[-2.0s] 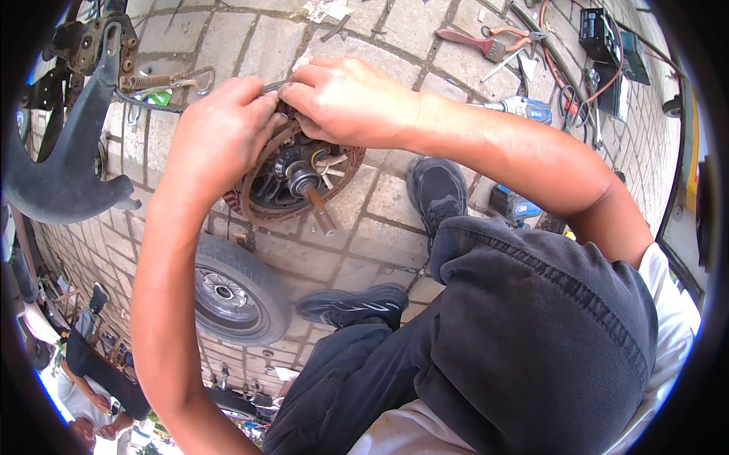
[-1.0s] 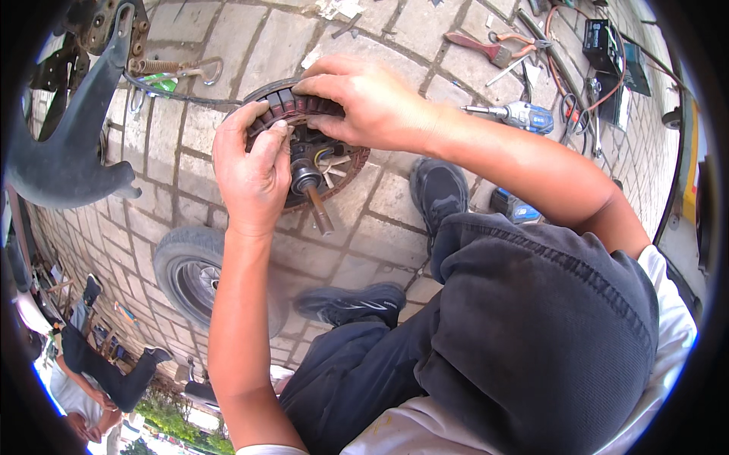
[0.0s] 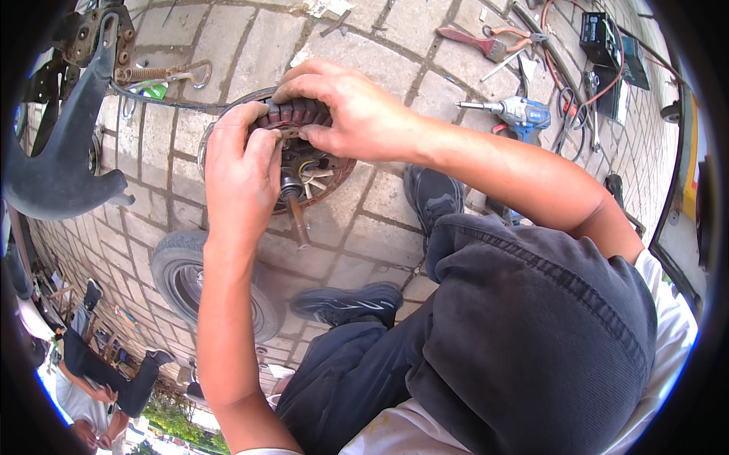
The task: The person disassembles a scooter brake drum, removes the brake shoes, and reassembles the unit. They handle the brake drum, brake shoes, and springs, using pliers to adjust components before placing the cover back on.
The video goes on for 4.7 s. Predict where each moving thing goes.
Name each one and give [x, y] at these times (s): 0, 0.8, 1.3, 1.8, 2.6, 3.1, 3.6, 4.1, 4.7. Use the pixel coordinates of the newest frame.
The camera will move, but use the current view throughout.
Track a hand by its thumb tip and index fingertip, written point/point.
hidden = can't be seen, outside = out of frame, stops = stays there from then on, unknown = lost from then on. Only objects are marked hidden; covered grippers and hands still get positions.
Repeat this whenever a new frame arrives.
round hub motor stator with axle (brake drum unit): [285, 150] [280, 154] [280, 168] [285, 165] [299, 159] [280, 152] [282, 153] [283, 158] [278, 160]
orange-handled needle-nose pliers: [521, 38] [521, 38] [521, 38] [521, 38] [521, 38] [521, 38] [526, 18] [494, 93] [353, 88]
left hand: [273, 145]/[271, 132] [280, 149]/[272, 139] [260, 130]/[267, 92] [264, 130]/[263, 106] [250, 148]/[264, 131] [267, 139]/[262, 113] [264, 139]/[262, 114] [257, 131]/[256, 109] [259, 148]/[258, 126]
right hand: [307, 129]/[287, 102] [330, 79]/[323, 86] [283, 133]/[285, 113] [274, 127]/[289, 123] [550, 191]/[555, 184] [508, 17]/[511, 38] [524, 15]/[519, 16] [478, 128]/[486, 134] [388, 79]/[387, 68]

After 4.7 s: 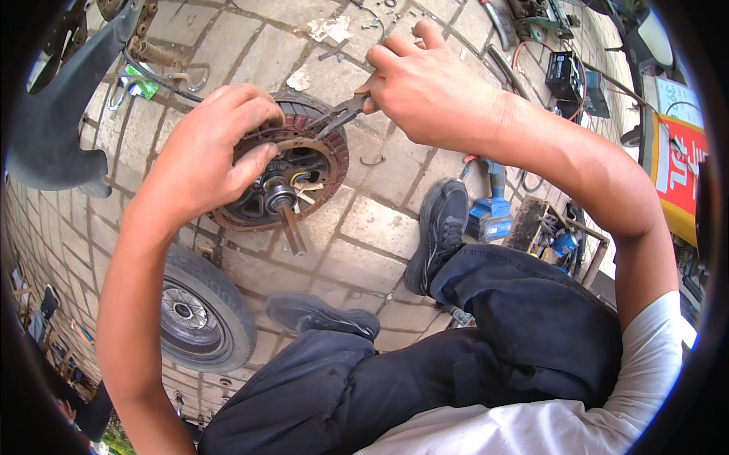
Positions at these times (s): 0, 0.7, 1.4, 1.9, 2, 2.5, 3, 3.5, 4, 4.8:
orange-handled needle-nose pliers: [354, 107] [346, 101] [340, 99] [342, 104] [342, 103] [365, 83] [428, 109] stops
left hand: [261, 150]/[264, 127] [265, 162]/[268, 140] [271, 135]/[281, 110] [271, 134]/[285, 111] [270, 135]/[283, 112] [264, 138]/[266, 118] [252, 152]/[256, 135] [260, 178]/[261, 160] [258, 165]/[260, 151] [249, 153]/[254, 138]
right hand: [388, 102]/[387, 92] [386, 86]/[368, 88] [372, 90]/[359, 85] [364, 106]/[360, 93] [370, 104]/[359, 91] [397, 90]/[396, 80] [372, 143]/[369, 120] [307, 137]/[312, 121] [306, 130]/[310, 119] [324, 149]/[333, 123]

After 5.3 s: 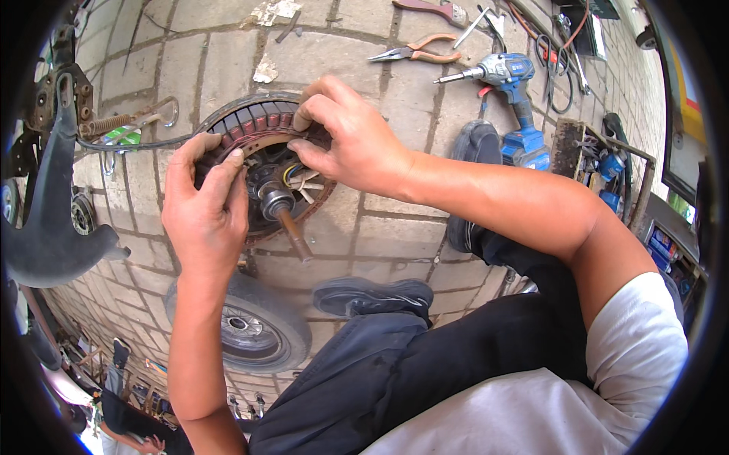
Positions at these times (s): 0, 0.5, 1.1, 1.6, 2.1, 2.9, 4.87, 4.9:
left hand: [236, 171]/[237, 151] [236, 165]/[238, 147] [220, 179]/[189, 145] [238, 144]/[219, 112] [235, 153]/[217, 116] [231, 203]/[190, 159] [225, 193]/[192, 154] [221, 195]/[191, 154]
right hand: [298, 146]/[305, 123] [295, 144]/[302, 119] [286, 107]/[308, 81] [281, 116]/[298, 81] [261, 127]/[293, 83] [271, 126]/[311, 82] [276, 109]/[320, 77] [275, 109]/[319, 76]

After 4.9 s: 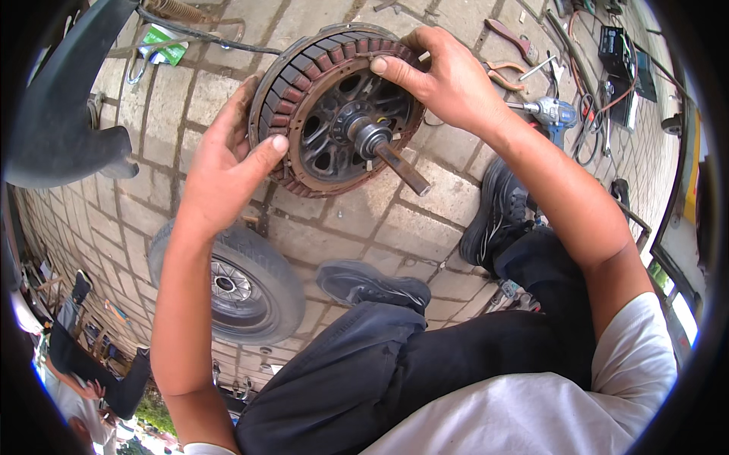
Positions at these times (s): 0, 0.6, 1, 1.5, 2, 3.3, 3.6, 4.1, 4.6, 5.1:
left hand: [289, 133]/[258, 81] [288, 144]/[258, 78] [283, 143]/[257, 81] [283, 144]/[259, 86] [288, 148]/[256, 81] [307, 142]/[256, 87] [312, 167]/[250, 109] [316, 155]/[263, 104] [311, 170]/[250, 111] [319, 155]/[254, 102]
right hand: [374, 69]/[414, 58] [294, 131]/[317, 143] [292, 129]/[306, 144] [291, 131]/[306, 153] [296, 126]/[311, 146] [311, 98]/[329, 118] [309, 96]/[321, 120] [336, 75]/[346, 95] [545, 201]/[543, 174] [373, 197]/[367, 175]

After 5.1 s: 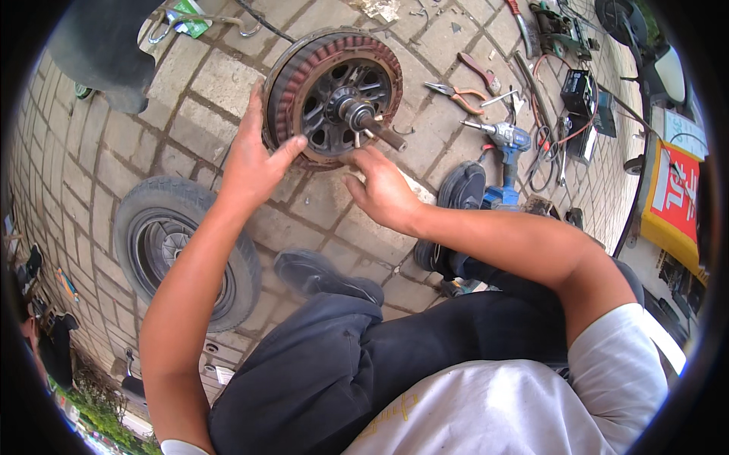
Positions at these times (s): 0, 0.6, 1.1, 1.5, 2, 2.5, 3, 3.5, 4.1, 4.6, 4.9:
left hand: [301, 135]/[257, 81] [302, 139]/[261, 92] [299, 141]/[258, 95] [308, 110]/[279, 87] [294, 115]/[267, 88] [309, 73]/[281, 53] [300, 84]/[281, 42] [295, 88]/[311, 62] [298, 83]/[298, 64] [295, 83]/[294, 67] [297, 85]/[316, 60]
right hand: [341, 181]/[338, 162] [309, 134]/[311, 123] [311, 136]/[313, 125] [320, 152]/[321, 140] [323, 197]/[320, 170] [375, 146]/[384, 125] [356, 68]/[355, 39] [368, 82]/[372, 60] [364, 81]/[368, 66] [363, 80]/[370, 66] [373, 84]/[377, 69]

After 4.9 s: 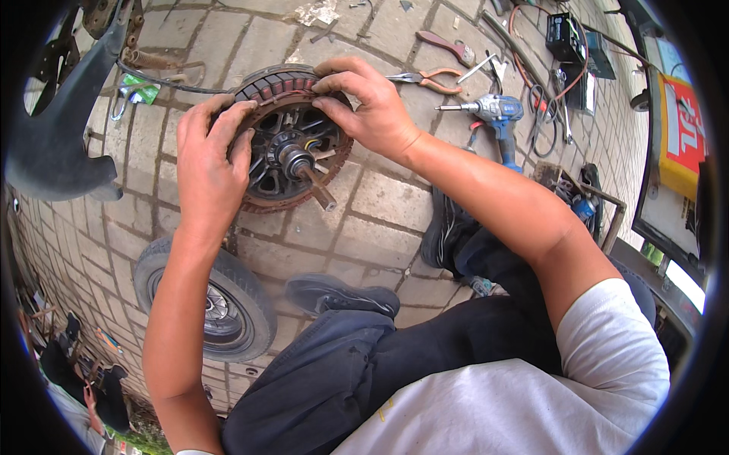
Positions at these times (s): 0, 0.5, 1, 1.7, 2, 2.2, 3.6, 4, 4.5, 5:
round hub motor stator with axle (brake drum unit): [286, 139] [287, 139] [278, 140] [278, 140] [274, 142] [273, 142] [274, 141] [275, 141] [269, 146] [265, 149]
left hand: [241, 134]/[248, 104] [240, 135]/[270, 98] [216, 185]/[208, 172] [234, 175]/[223, 169] [228, 168]/[216, 163] [229, 165]/[216, 157] [231, 159]/[218, 153] [233, 150]/[221, 147] [225, 153]/[214, 150] [223, 156]/[211, 155]
right hand: [321, 103]/[318, 87] [323, 110]/[315, 101] [324, 103]/[317, 71] [322, 102]/[316, 72] [319, 106]/[315, 76] [321, 106]/[315, 76] [319, 107]/[314, 79] [320, 107]/[314, 80] [307, 118]/[305, 92] [249, 139]/[244, 103]

